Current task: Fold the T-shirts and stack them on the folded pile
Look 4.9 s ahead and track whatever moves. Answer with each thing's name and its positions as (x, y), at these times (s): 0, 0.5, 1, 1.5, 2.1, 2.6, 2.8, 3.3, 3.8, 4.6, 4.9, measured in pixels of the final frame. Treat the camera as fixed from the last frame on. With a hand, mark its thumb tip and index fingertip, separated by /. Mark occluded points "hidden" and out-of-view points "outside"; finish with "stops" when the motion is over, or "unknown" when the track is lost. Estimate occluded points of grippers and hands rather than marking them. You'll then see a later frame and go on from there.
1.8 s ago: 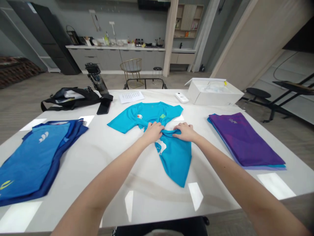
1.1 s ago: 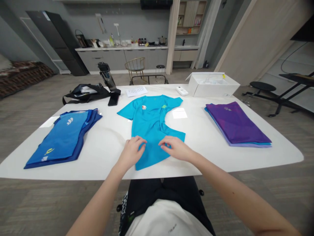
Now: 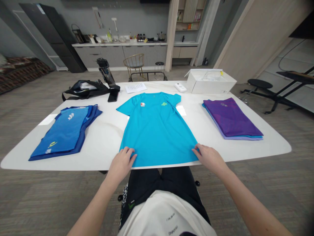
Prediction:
left hand: (136, 155)/(135, 153) (140, 137)/(140, 137) (140, 103)/(136, 104) (135, 104)/(131, 105) (148, 100)/(144, 98) (148, 97)/(144, 94) (148, 97)/(147, 94) (155, 113)/(153, 108) (156, 132)/(152, 123) unknown
right hand: (193, 149)/(195, 150) (184, 134)/(186, 136) (164, 102)/(166, 101) (190, 101)/(194, 103) (163, 98)/(165, 97) (162, 97)/(164, 94) (162, 95)/(164, 93) (165, 110)/(166, 106) (167, 133)/(168, 124) (179, 142)/(182, 131) (179, 142)/(181, 131)

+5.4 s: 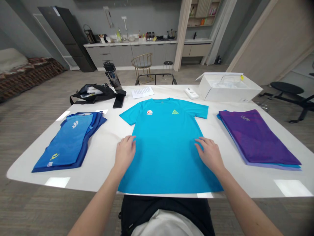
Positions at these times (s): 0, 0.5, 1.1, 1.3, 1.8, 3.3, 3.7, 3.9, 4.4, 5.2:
left hand: (135, 142)/(136, 137) (133, 123)/(134, 122) (142, 112)/(142, 109) (152, 109)/(149, 106) (155, 105)/(151, 101) (145, 106)/(141, 103) (153, 113)/(152, 107) (155, 123)/(153, 117) (159, 148)/(156, 136) (151, 170)/(148, 156)
right hand: (196, 144)/(195, 139) (201, 116)/(201, 113) (184, 111)/(183, 110) (174, 107)/(174, 106) (168, 105)/(171, 101) (184, 104)/(189, 101) (175, 109)/(177, 104) (177, 122)/(179, 116) (172, 148)/(172, 138) (196, 176)/(196, 162)

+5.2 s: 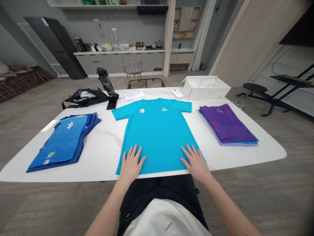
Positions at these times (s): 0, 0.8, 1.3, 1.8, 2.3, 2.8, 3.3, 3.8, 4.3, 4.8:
turquoise T-shirt: (156, 133) (159, 135) (161, 132) (156, 124) (153, 132) (149, 129) (147, 133) (146, 136) (147, 134) (146, 133)
left hand: (144, 157)/(141, 146) (159, 102)/(160, 102) (164, 98)/(164, 99) (157, 93)/(157, 92) (151, 111)/(147, 113) (143, 96)/(142, 98) (138, 101)/(137, 99) (150, 119)/(152, 117) (168, 147)/(171, 145) (167, 143)/(170, 144)
right hand: (182, 158)/(182, 147) (186, 106)/(186, 107) (188, 102)/(190, 102) (158, 96)/(158, 98) (160, 100)/(158, 100) (162, 93)/(163, 94) (160, 97)/(161, 96) (159, 117)/(159, 118) (174, 142)/(171, 142) (168, 157)/(173, 146)

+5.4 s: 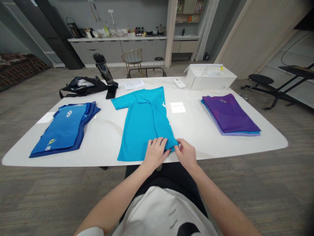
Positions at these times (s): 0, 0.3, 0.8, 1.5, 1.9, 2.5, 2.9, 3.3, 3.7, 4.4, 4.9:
left hand: (168, 149)/(167, 140) (156, 145)/(161, 142) (155, 159)/(158, 157) (154, 153)/(156, 153) (140, 106)/(142, 105) (138, 93)/(138, 93) (132, 93)/(132, 94) (114, 99)/(113, 99) (113, 95)/(114, 96) (144, 89)/(146, 88) (144, 92)/(145, 92)
right hand: (176, 144)/(174, 143) (180, 148)/(175, 146) (179, 156)/(176, 155) (175, 146)/(177, 150) (166, 108)/(167, 109) (161, 91)/(163, 93) (161, 89)/(163, 89) (140, 90)/(139, 89) (139, 89)/(139, 90) (161, 92)/(163, 95) (159, 100)/(163, 104)

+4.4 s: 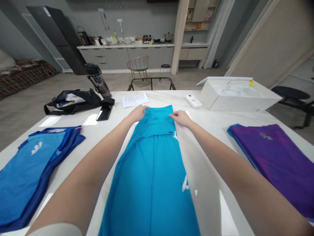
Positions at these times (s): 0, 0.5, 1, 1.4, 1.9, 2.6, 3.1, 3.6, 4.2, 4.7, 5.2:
turquoise T-shirt: (151, 164) (152, 161) (157, 160) (158, 158) (157, 159) (156, 170) (155, 173) (156, 176) (159, 201) (159, 210) (162, 214)
left hand: (146, 112)/(149, 109) (147, 112)/(148, 111) (145, 103)/(145, 104) (144, 108)/(144, 107) (142, 108)/(143, 105) (144, 130)/(147, 127) (143, 170)/(140, 169) (126, 203)/(127, 198) outside outside outside
right hand: (169, 115)/(172, 118) (166, 129)/(172, 134) (178, 113)/(180, 116) (174, 116)/(177, 118) (171, 111)/(169, 109) (174, 128)/(170, 127) (149, 157)/(145, 155) (139, 187)/(135, 181) (144, 233)/(142, 224) outside outside

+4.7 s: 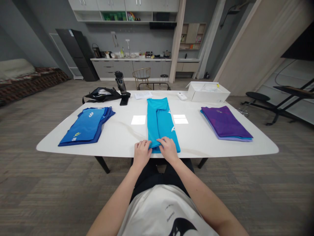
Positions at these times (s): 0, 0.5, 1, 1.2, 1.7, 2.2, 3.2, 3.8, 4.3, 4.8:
turquoise T-shirt: (161, 124) (162, 124) (163, 124) (162, 125) (163, 126) (163, 126) (162, 124) (161, 114) (160, 111) (160, 112)
left hand: (150, 148)/(152, 143) (152, 152)/(156, 150) (151, 154)/(156, 153) (148, 151)/(155, 149) (149, 153)/(152, 152) (147, 151)/(151, 148) (150, 153)/(153, 152) (153, 121)/(154, 121) (153, 105)/(154, 104) (153, 99)/(151, 98)
right hand: (161, 144)/(157, 140) (170, 148)/(166, 146) (171, 153)/(166, 151) (174, 152)/(167, 149) (174, 152)/(167, 150) (183, 150)/(179, 149) (182, 152)/(178, 152) (178, 122)/(177, 123) (169, 105)/(169, 105) (164, 99)/(165, 98)

